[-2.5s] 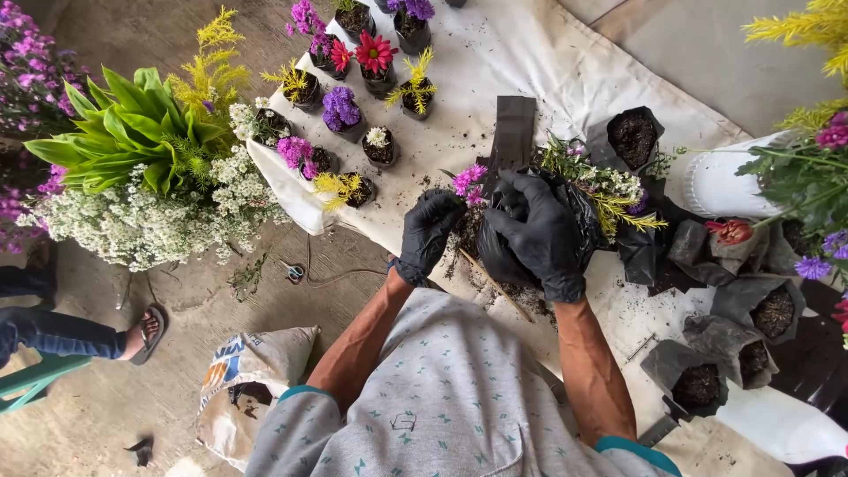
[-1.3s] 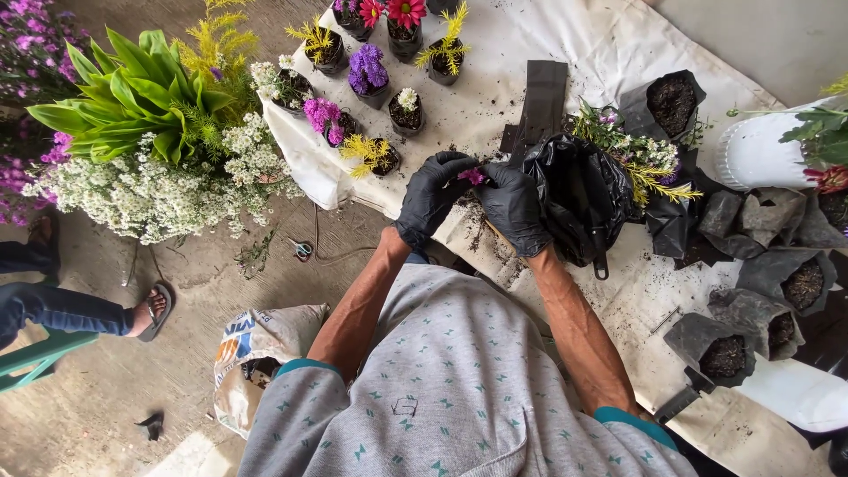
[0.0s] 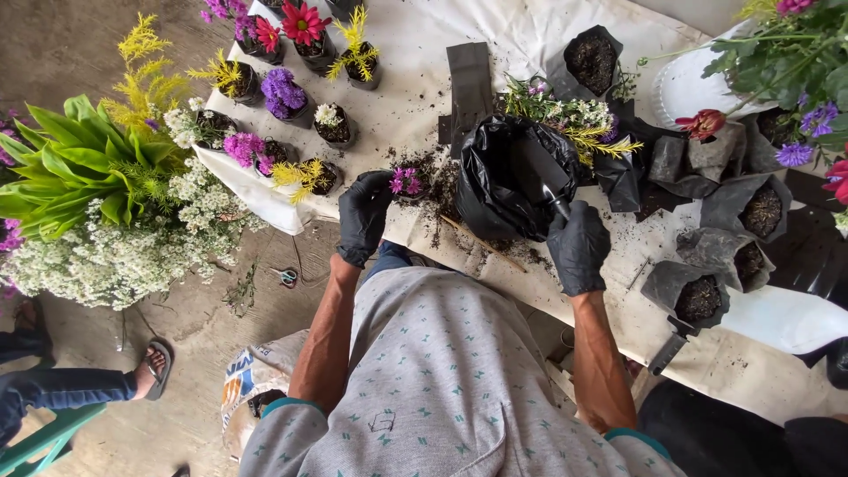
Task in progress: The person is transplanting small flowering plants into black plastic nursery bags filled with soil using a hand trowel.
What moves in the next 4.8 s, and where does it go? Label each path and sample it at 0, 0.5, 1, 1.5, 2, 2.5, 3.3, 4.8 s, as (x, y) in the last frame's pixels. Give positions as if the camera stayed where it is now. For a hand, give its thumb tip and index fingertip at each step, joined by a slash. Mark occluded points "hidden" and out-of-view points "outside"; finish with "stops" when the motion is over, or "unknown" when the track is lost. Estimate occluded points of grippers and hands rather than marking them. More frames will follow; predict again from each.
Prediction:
black hand trowel: (543, 183) (543, 194) (548, 190) (494, 207) (449, 203) (448, 184) (453, 205) (458, 196)
right hand: (557, 217)/(566, 213) (556, 216)/(560, 203) (566, 217)/(571, 209) (526, 224)/(530, 212) (475, 211)/(480, 204) (475, 196)/(477, 181) (488, 217)/(492, 207) (481, 212)/(484, 199)

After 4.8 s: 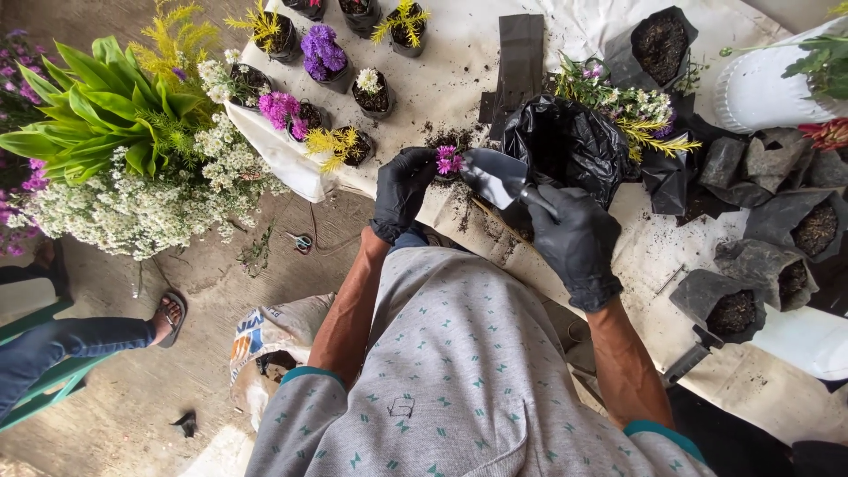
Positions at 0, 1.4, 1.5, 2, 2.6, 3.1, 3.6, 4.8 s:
black hand trowel: (506, 183) (598, 183) (596, 184) (522, 183) (511, 184) (560, 166) (587, 201) (587, 201)
thin wooden stick: (501, 223) (501, 223) (501, 223) (501, 223) (501, 223) (501, 223) (501, 223) (544, 217)
left hand: (440, 161)/(440, 153) (445, 154)/(435, 137) (448, 158)/(441, 139) (453, 171)/(442, 163) (451, 174)/(447, 162) (449, 177)/(440, 152) (448, 166)/(443, 154) (446, 167)/(445, 155)
right hand: (526, 202)/(532, 188) (616, 216)/(629, 206) (620, 218)/(632, 207) (553, 205)/(563, 190) (534, 192)/(536, 175) (592, 201)/(604, 191) (599, 216)/(620, 203) (548, 213)/(548, 204)

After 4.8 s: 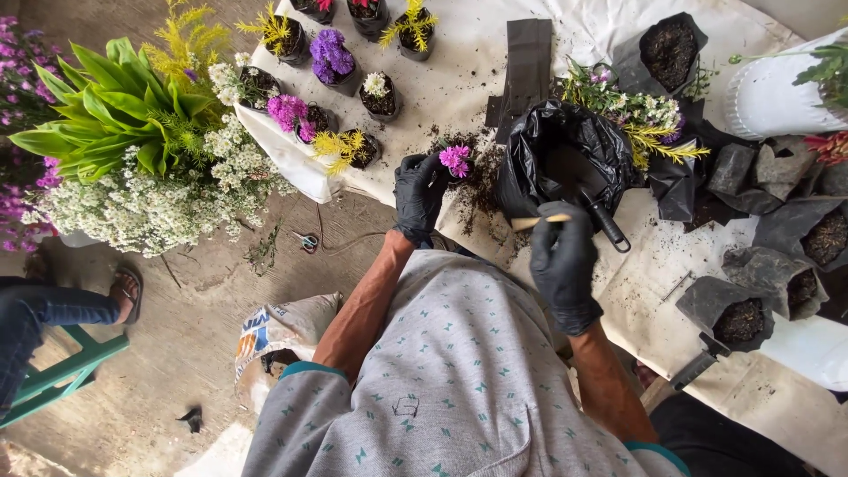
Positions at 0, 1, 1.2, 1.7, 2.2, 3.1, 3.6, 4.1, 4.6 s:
thin wooden stick: (541, 220) (516, 182) (547, 168) (488, 156) (480, 158) (481, 50) (450, 7) (453, 10) outside
yellow sprig in black nursery bag: (415, 33) (415, 33) (415, 33) (415, 33) (415, 33) (415, 33) (418, 38) (421, 33) outside
left hand: (447, 169)/(446, 157) (450, 169)/(446, 153) (437, 165)/(424, 149) (445, 158)/(442, 164) (437, 161)/(437, 164) (419, 147)/(416, 143) (425, 84)/(401, 62) (434, 61)/(395, 44) (459, 20)/outside
right hand: (546, 216)/(546, 207) (521, 179)/(518, 171) (530, 170)/(524, 171) (463, 167)/(470, 171) (467, 163)/(468, 169) (454, 52)/(454, 57) (433, 19)/(434, 19) (442, 21)/(443, 27) outside

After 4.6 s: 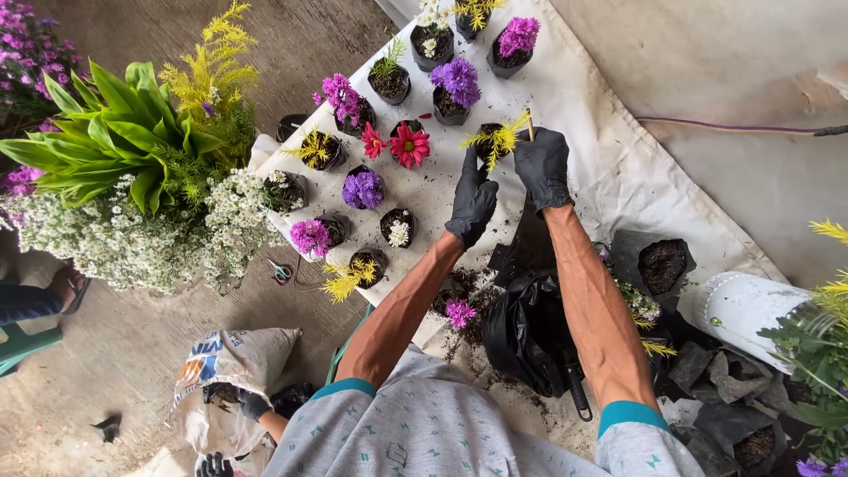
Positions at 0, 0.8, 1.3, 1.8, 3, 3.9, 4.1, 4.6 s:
pink flower in black nursery bag: (456, 305) (456, 305) (455, 307) (457, 283) (440, 186) (442, 180) stops
thin wooden stick: (531, 130) (551, 179) (488, 286) (481, 259) (466, 168) (485, 175) (528, 209) (528, 289)
left hand: (493, 184)/(473, 140) (473, 239)/(480, 212) (445, 307)/(437, 319) (445, 284)/(449, 296) (441, 197)/(422, 200) (445, 222)/(426, 215) (454, 262)/(448, 248) (416, 306)/(421, 294)
right hand: (522, 133)/(517, 139) (533, 157)/(532, 154) (462, 290)/(465, 290) (471, 271)/(473, 274) (456, 174)/(460, 182) (469, 189)/(472, 178) (499, 215)/(499, 210) (434, 360)/(438, 356)

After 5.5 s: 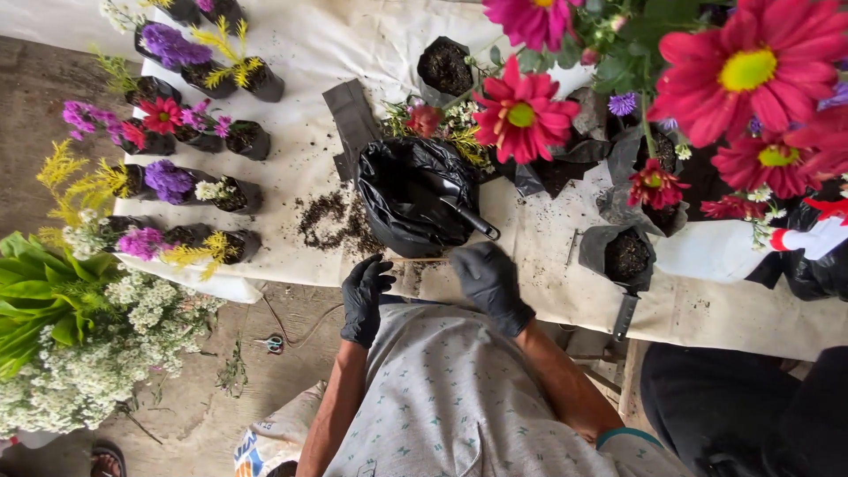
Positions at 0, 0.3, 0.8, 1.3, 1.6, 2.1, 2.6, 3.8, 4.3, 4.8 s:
left hand: (375, 264)/(381, 255) (387, 267)/(394, 259) (352, 233)/(347, 225) (360, 122)/(339, 125) (358, 127)/(344, 123) (343, 181)/(334, 180) (352, 213)/(348, 206) (340, 354)/(331, 353) (379, 270)/(380, 276) (403, 254)/(401, 256)
right hand: (451, 261)/(451, 256) (527, 196)/(537, 186) (510, 223)/(509, 216) (511, 227)/(508, 219) (543, 206)/(549, 196) (576, 167)/(591, 161) (592, 170)/(597, 162) (419, 319)/(405, 313) (404, 360)/(406, 366) unknown

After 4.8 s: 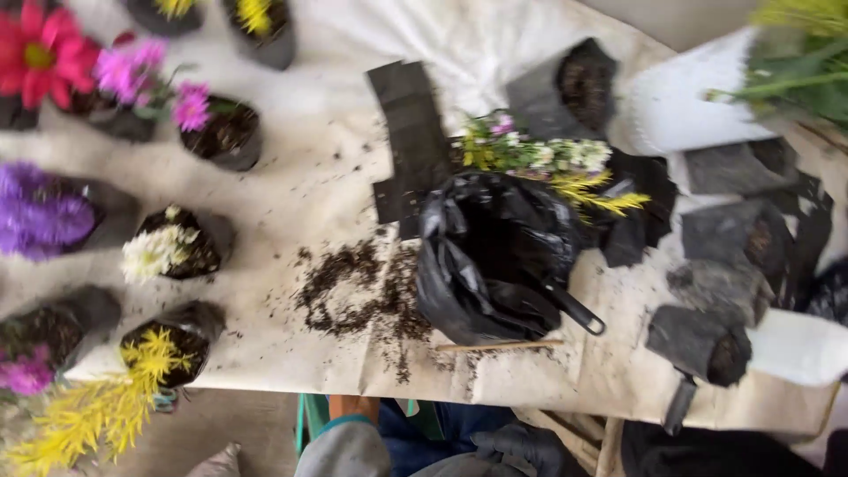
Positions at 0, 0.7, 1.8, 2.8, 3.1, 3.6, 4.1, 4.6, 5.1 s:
flat black nursery bag: (643, 212) hidden (686, 221) (658, 196) (675, 201) (666, 218) (680, 248) (738, 276) (640, 383)
left hand: (395, 287)/(389, 288) (272, 386)/(269, 369) (348, 413)/(344, 395) (360, 398)/(356, 382) (355, 394)/(352, 382) (352, 390)/(350, 378) (348, 391)/(344, 377) (440, 399)/(427, 377) (679, 400)/(663, 381)

